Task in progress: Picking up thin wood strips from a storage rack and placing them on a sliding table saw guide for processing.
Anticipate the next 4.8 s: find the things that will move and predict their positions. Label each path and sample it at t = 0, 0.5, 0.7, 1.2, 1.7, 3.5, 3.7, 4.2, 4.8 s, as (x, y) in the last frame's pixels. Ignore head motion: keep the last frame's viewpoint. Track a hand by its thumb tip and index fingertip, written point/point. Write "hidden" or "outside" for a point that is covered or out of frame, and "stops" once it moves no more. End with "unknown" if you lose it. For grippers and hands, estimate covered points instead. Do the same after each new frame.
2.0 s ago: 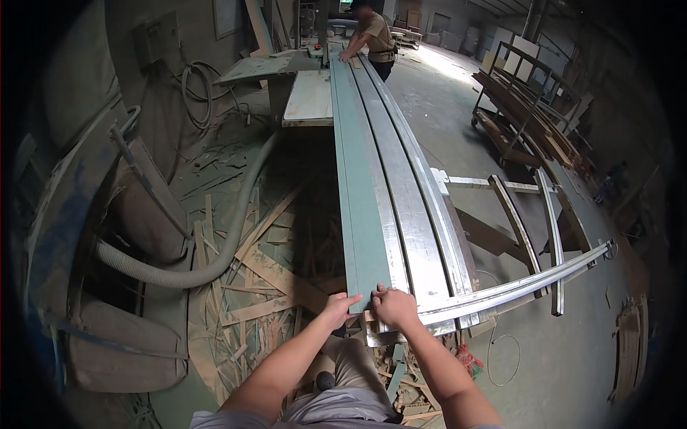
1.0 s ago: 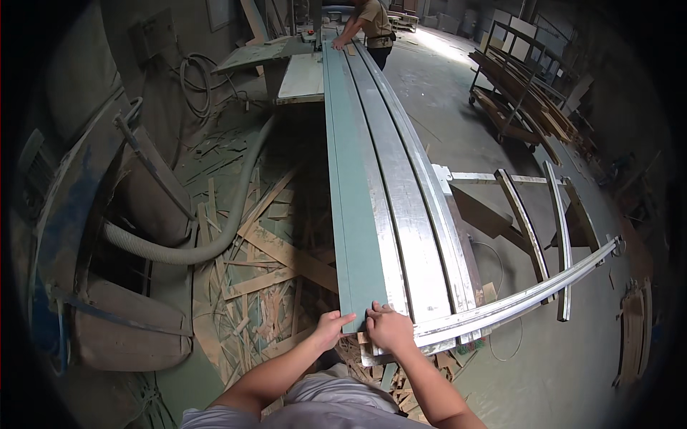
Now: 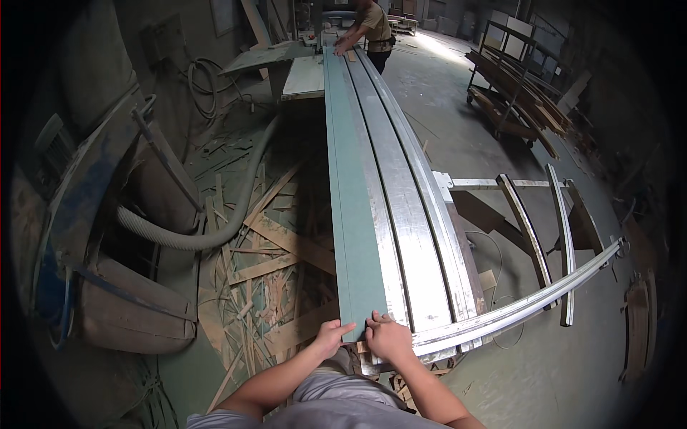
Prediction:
long thin green strip: (335, 202) (340, 235) (341, 243) (335, 262) (284, 291) (253, 257) (379, 321) (546, 399) (568, 355)
long green board: (354, 202) (362, 239) (367, 244) (360, 70) stops
aluminium sliding saw table with crosscut fence: (401, 198) (336, 60) stops
left hand: (353, 324)/(355, 324) (358, 362)/(360, 360) (359, 368)/(361, 366) (354, 394)/(355, 395) outside outside outside/(193, 427) (299, 376)/(293, 358) (495, 328)/(489, 328)
right hand: (372, 329)/(372, 322) (377, 370)/(377, 361) (378, 378)/(379, 367) (378, 389)/(383, 372) (316, 384)/(317, 372) (280, 152)/(269, 151) (510, 177)/(493, 164) (626, 362)/(625, 357) (617, 382)/(617, 379)

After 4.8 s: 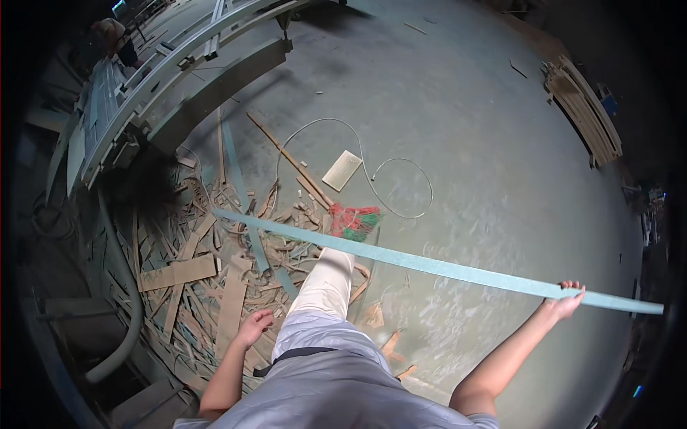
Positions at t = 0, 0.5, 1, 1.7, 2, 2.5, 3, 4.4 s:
long thin green strip: (451, 270) (462, 127) (445, 55) (399, 21) outside outside outside outside
left hand: (270, 317)/(271, 314) (328, 139)/(326, 146) (431, 30)/(436, 42) outside outside outside outside outside
right hand: (585, 291)/(583, 282) (578, 157)/(574, 153) (538, 79)/(536, 77) (484, 18)/(480, 17) (471, 10)/(468, 10) outside outside outside

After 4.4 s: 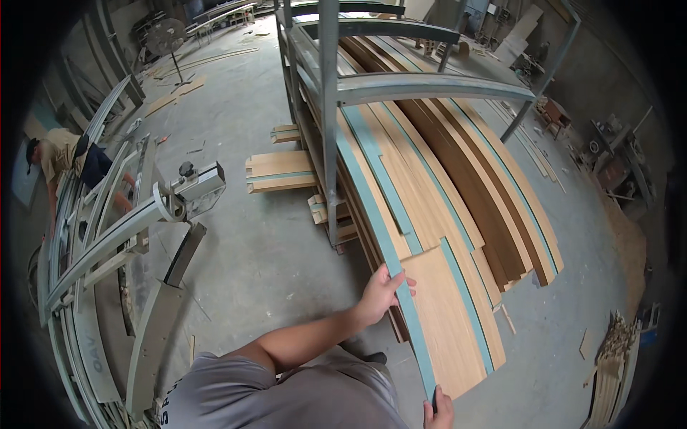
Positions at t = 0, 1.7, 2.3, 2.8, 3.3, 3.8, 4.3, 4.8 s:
long thin green strip: (361, 184) (375, 182) (365, 172) (361, 160) (365, 166) (374, 180) (378, 186) (369, 173)
left hand: (404, 273)/(405, 271) (385, 216)/(374, 194) (369, 206)/(363, 191) (365, 183)/(347, 168) (373, 174)/(353, 156) (384, 206)/(367, 183) (385, 207)/(371, 183) (355, 237)/(345, 218)
right hand: (428, 404)/(439, 386) (395, 252)/(401, 235) (399, 287)/(402, 267) (379, 254)/(386, 235) (422, 345)/(435, 327) (413, 281)/(428, 266) (436, 355)/(446, 342) (418, 299)/(429, 286)

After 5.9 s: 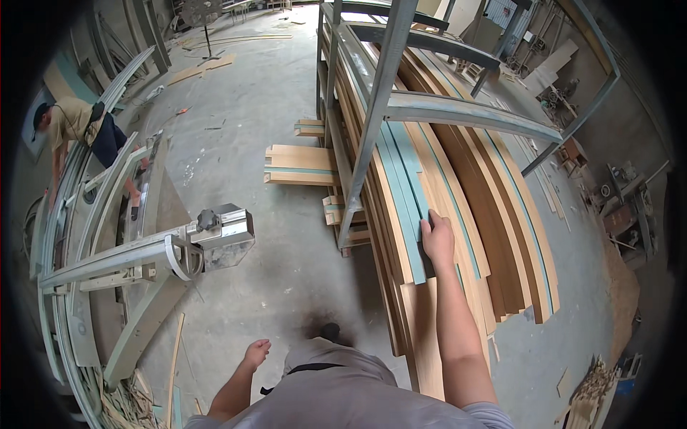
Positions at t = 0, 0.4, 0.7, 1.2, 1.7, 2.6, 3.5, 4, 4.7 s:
left hand: (270, 344)/(270, 342) (269, 363)/(268, 361) (284, 416)/(281, 413) outside outside outside unknown
right hand: (426, 223)/(434, 212) (433, 253)/(443, 239) (400, 360)/(403, 348) outside outside outside outside unknown

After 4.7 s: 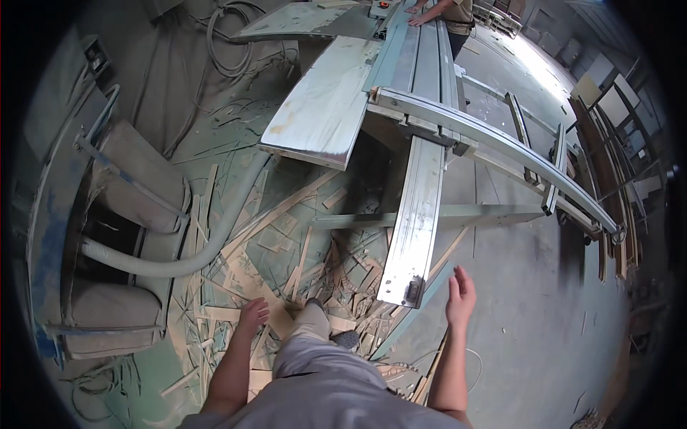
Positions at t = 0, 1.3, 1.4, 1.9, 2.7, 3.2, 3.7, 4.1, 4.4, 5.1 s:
long thin green strip: (384, 45) (374, 71) (373, 74) (368, 81) (364, 88) (357, 104) (345, 138) (337, 161) (330, 182) (315, 214)
long green board: (394, 46) (363, 52) (363, 54) (365, 59) (365, 67) (360, 86) (344, 135) (330, 178) (320, 204) (303, 250)
aluminium sliding saw table with crosscut fence: (427, 54) (389, 57) (389, 59) (393, 65) (399, 75) (402, 99) (395, 153) (388, 198) (382, 226) (370, 274)
left hand: (262, 302)/(264, 300) (320, 156)/(327, 161) (322, 155)/(330, 160) (323, 145)/(331, 150) (331, 164)/(334, 167) (319, 201)/(323, 203) (301, 257)/(306, 256) (289, 299)/(294, 296) (280, 327)/(286, 323) (266, 376)/(271, 373)
right hand: (453, 281)/(459, 270) (352, 105)/(362, 107) (351, 108)/(361, 111) (345, 122)/(357, 122) (328, 164)/(343, 159) (315, 209)/(331, 201) (294, 276)/(313, 263) (282, 323)/(300, 309) (272, 351)/(291, 338) (257, 402)/(274, 390)

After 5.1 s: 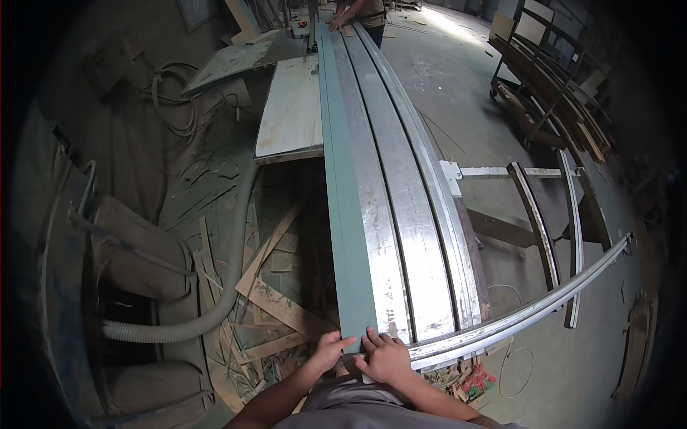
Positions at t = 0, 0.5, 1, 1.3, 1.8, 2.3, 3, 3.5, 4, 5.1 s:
long thin green strip: (332, 193) (331, 259) (341, 318) (347, 351) (366, 422) outside outside outside outside outside
long green board: (348, 193) (349, 299) (364, 378) (373, 415) outside outside outside outside outside outside
aluminium sliding saw table with crosscut fence: (403, 188) (419, 285) (428, 358) (435, 393) outside outside outside outside stops
left hand: (353, 339)/(355, 335) (357, 390)/(360, 385) (363, 426)/(365, 420) outside outside outside outside outside outside unknown
right hand: (360, 358)/(369, 339) (362, 416)/(373, 396) outside outside outside outside outside outside outside outside

